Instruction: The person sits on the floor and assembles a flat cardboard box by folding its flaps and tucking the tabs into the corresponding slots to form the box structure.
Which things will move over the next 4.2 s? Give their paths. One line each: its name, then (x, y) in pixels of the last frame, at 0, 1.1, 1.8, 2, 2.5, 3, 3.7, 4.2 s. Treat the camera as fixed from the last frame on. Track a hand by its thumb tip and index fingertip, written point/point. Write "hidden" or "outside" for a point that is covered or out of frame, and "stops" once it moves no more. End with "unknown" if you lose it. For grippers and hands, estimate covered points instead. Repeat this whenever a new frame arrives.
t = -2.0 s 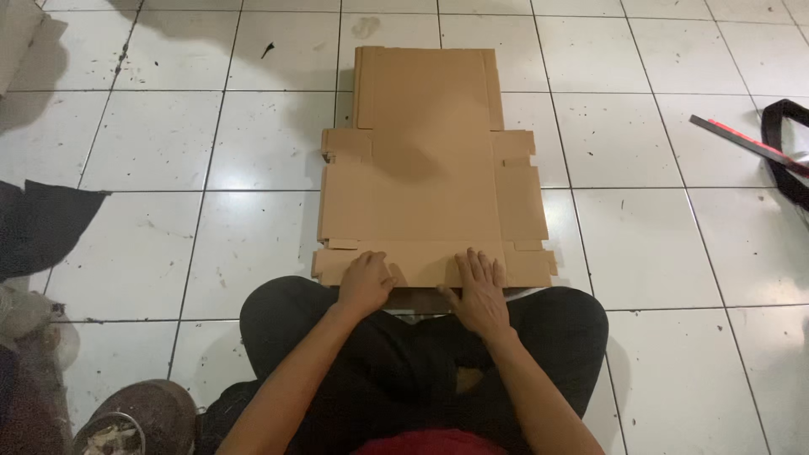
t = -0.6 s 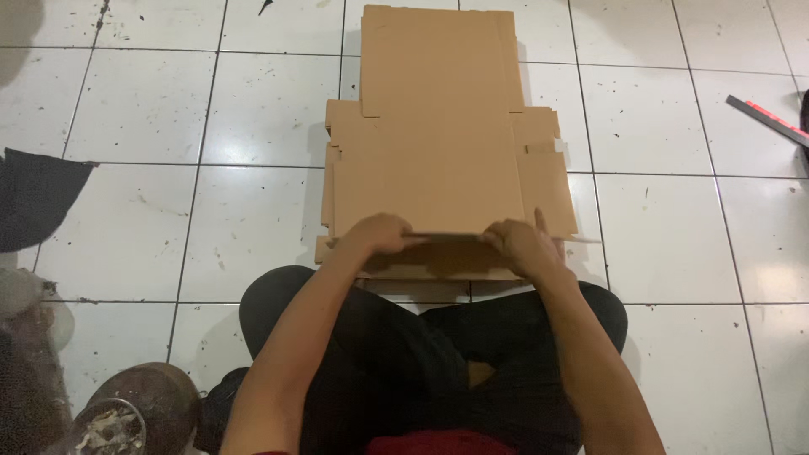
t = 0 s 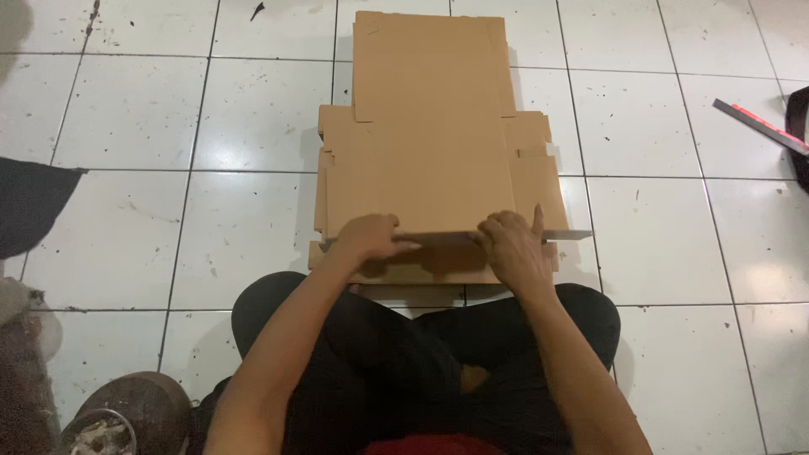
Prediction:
brown cardboard box blank: (437, 145) (434, 155) (436, 152) (438, 151) (434, 154) (442, 155) (439, 159) (496, 235)
left hand: (413, 247)/(397, 225) (364, 197)/(324, 201) (360, 174)/(336, 161) (371, 164)/(339, 149) (359, 170)/(323, 149) (352, 148)/(341, 127) (362, 149)/(362, 133) (383, 219)/(401, 197)
right hand: (474, 231)/(479, 230) (487, 270)/(484, 261) (489, 271)/(483, 261) (486, 268)/(483, 261) (493, 271)/(484, 260) (488, 269)/(484, 257) (410, 247)/(415, 194) (415, 239)/(418, 205)

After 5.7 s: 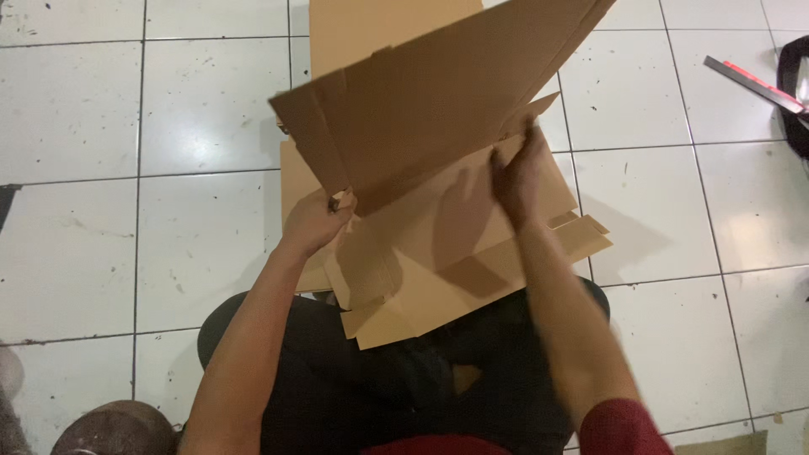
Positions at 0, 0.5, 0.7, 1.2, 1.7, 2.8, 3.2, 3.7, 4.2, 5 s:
brown cardboard box blank: (436, 171) (441, 173) (441, 173) (435, 161) (430, 165) (426, 169) (423, 160) (428, 167) stops
left hand: (347, 210)/(345, 205) (346, 211)/(345, 200) (340, 210)/(345, 200) (345, 206)/(340, 201) (379, 195)/(355, 182) (374, 195)/(352, 173) (376, 196)/(355, 170) (362, 181)/(345, 158) (367, 187)/(351, 162) (372, 185)/(347, 164)
right hand: (499, 146)/(537, 111) (526, 119)/(523, 132) (512, 145)/(532, 121) (526, 148)/(530, 135) (495, 164)/(505, 149) (538, 239)/(568, 216) (528, 196)/(570, 166) (517, 293)/(530, 236) (505, 254)/(505, 243) (392, 271)/(374, 234)

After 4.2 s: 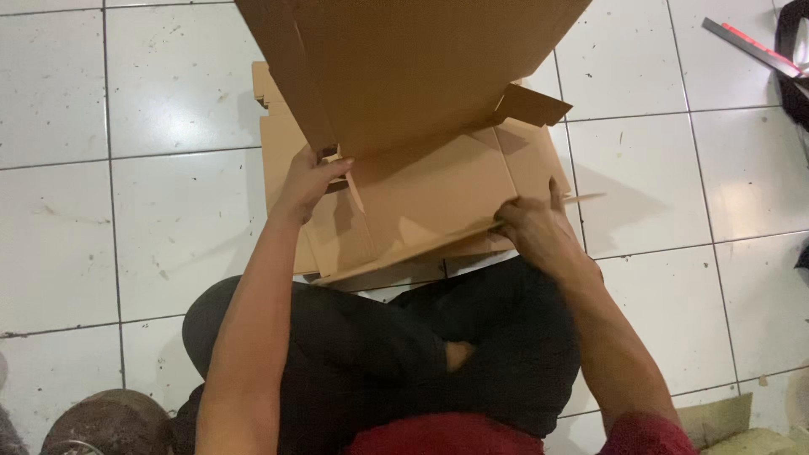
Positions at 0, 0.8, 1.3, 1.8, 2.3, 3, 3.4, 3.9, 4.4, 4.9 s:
brown cardboard box blank: (417, 136) (420, 136) (425, 130) (429, 130) (431, 130) (422, 124) stops
left hand: (354, 162)/(336, 135) (358, 159)/(332, 137) (341, 175)/(322, 152) (321, 267)/(328, 253) (348, 215)/(338, 186) (305, 181)/(280, 163) (306, 183)/(291, 170) (312, 167)/(320, 150) (315, 157)/(318, 149) (330, 148)/(331, 149)
right hand: (499, 228)/(499, 217) (383, 249)/(362, 212) (370, 255)/(356, 194) (370, 257)/(358, 201) (369, 257)/(353, 202) (361, 238)/(353, 197) stops

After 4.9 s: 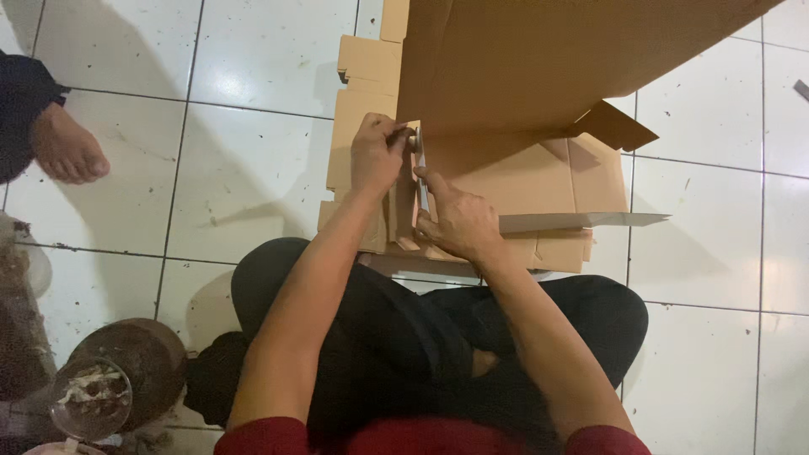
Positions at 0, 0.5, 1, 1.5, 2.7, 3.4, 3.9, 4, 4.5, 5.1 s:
brown cardboard box blank: (508, 124) (511, 121) (510, 121) (509, 119) (510, 120) (514, 122) (518, 126) (520, 125) (523, 132) (527, 137)
left hand: (404, 130)/(404, 131) (405, 125)/(412, 126) (405, 120)/(405, 124) (407, 125)/(407, 126) (408, 126)/(412, 129) (407, 125)/(414, 130) (418, 122)/(422, 129) (417, 125)/(424, 132) (428, 123)/(424, 126) (422, 188)/(421, 160)
right hand: (426, 218)/(421, 179) (426, 216)/(422, 179) (427, 214)/(423, 166) (426, 216)/(426, 165) (430, 171)/(427, 160) (423, 159)/(431, 158) (427, 153)/(429, 161) (436, 156)/(437, 162) (436, 163)/(441, 173) (432, 199)/(440, 191)

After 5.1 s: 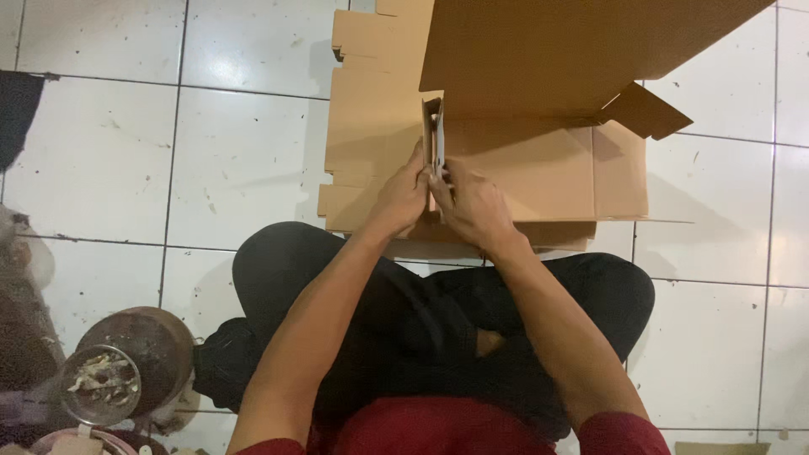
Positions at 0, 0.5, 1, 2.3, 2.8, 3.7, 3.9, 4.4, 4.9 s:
brown cardboard box blank: (531, 111) (539, 113) (545, 114) (561, 125) stops
left hand: (423, 167)/(422, 138) (439, 151)/(423, 104) (445, 152)/(447, 113) (459, 136)/(459, 137) (455, 143)/(456, 140) (460, 143)/(463, 138) (460, 143)/(464, 141) (454, 147)/(461, 144) (456, 144)/(456, 142)
right hand: (433, 178)/(442, 170) (465, 184)/(467, 172) (457, 132)/(467, 127) (484, 145)/(484, 126) (468, 154)/(470, 138) (475, 156)/(476, 126) (482, 160)/(479, 132) (474, 156)/(474, 132) (475, 161)/(471, 142)

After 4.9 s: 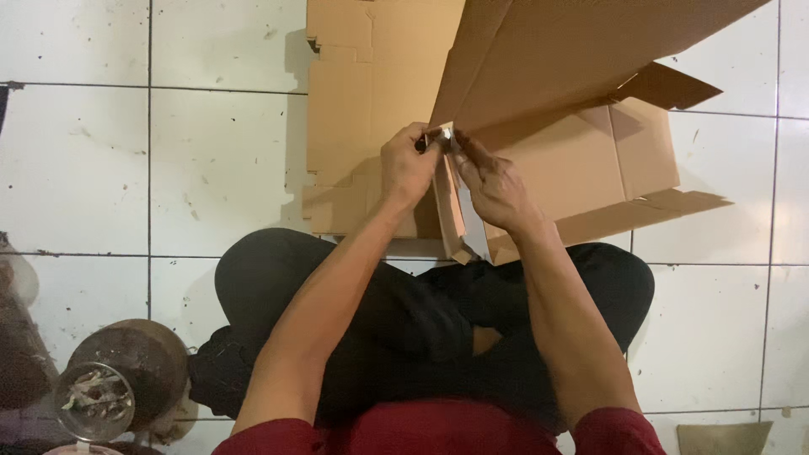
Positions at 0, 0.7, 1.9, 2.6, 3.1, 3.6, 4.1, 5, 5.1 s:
brown cardboard box blank: (546, 116) (552, 122) (552, 122) (557, 123) (557, 129) stops
left hand: (440, 138)/(441, 135) (444, 140)/(441, 136) (447, 146)/(437, 130) (463, 163)/(445, 133) (476, 156)/(454, 134) (460, 145)/(453, 133) (460, 135)/(453, 136) (463, 141)/(454, 127) (463, 146)/(447, 118)
right hand: (460, 157)/(456, 136) (459, 161)/(458, 132) (460, 167)/(460, 136) (458, 166)/(460, 129) (476, 161)/(463, 132) (476, 155)/(469, 144) (462, 156)/(467, 126) (474, 152)/(474, 134) (474, 153)/(476, 134)

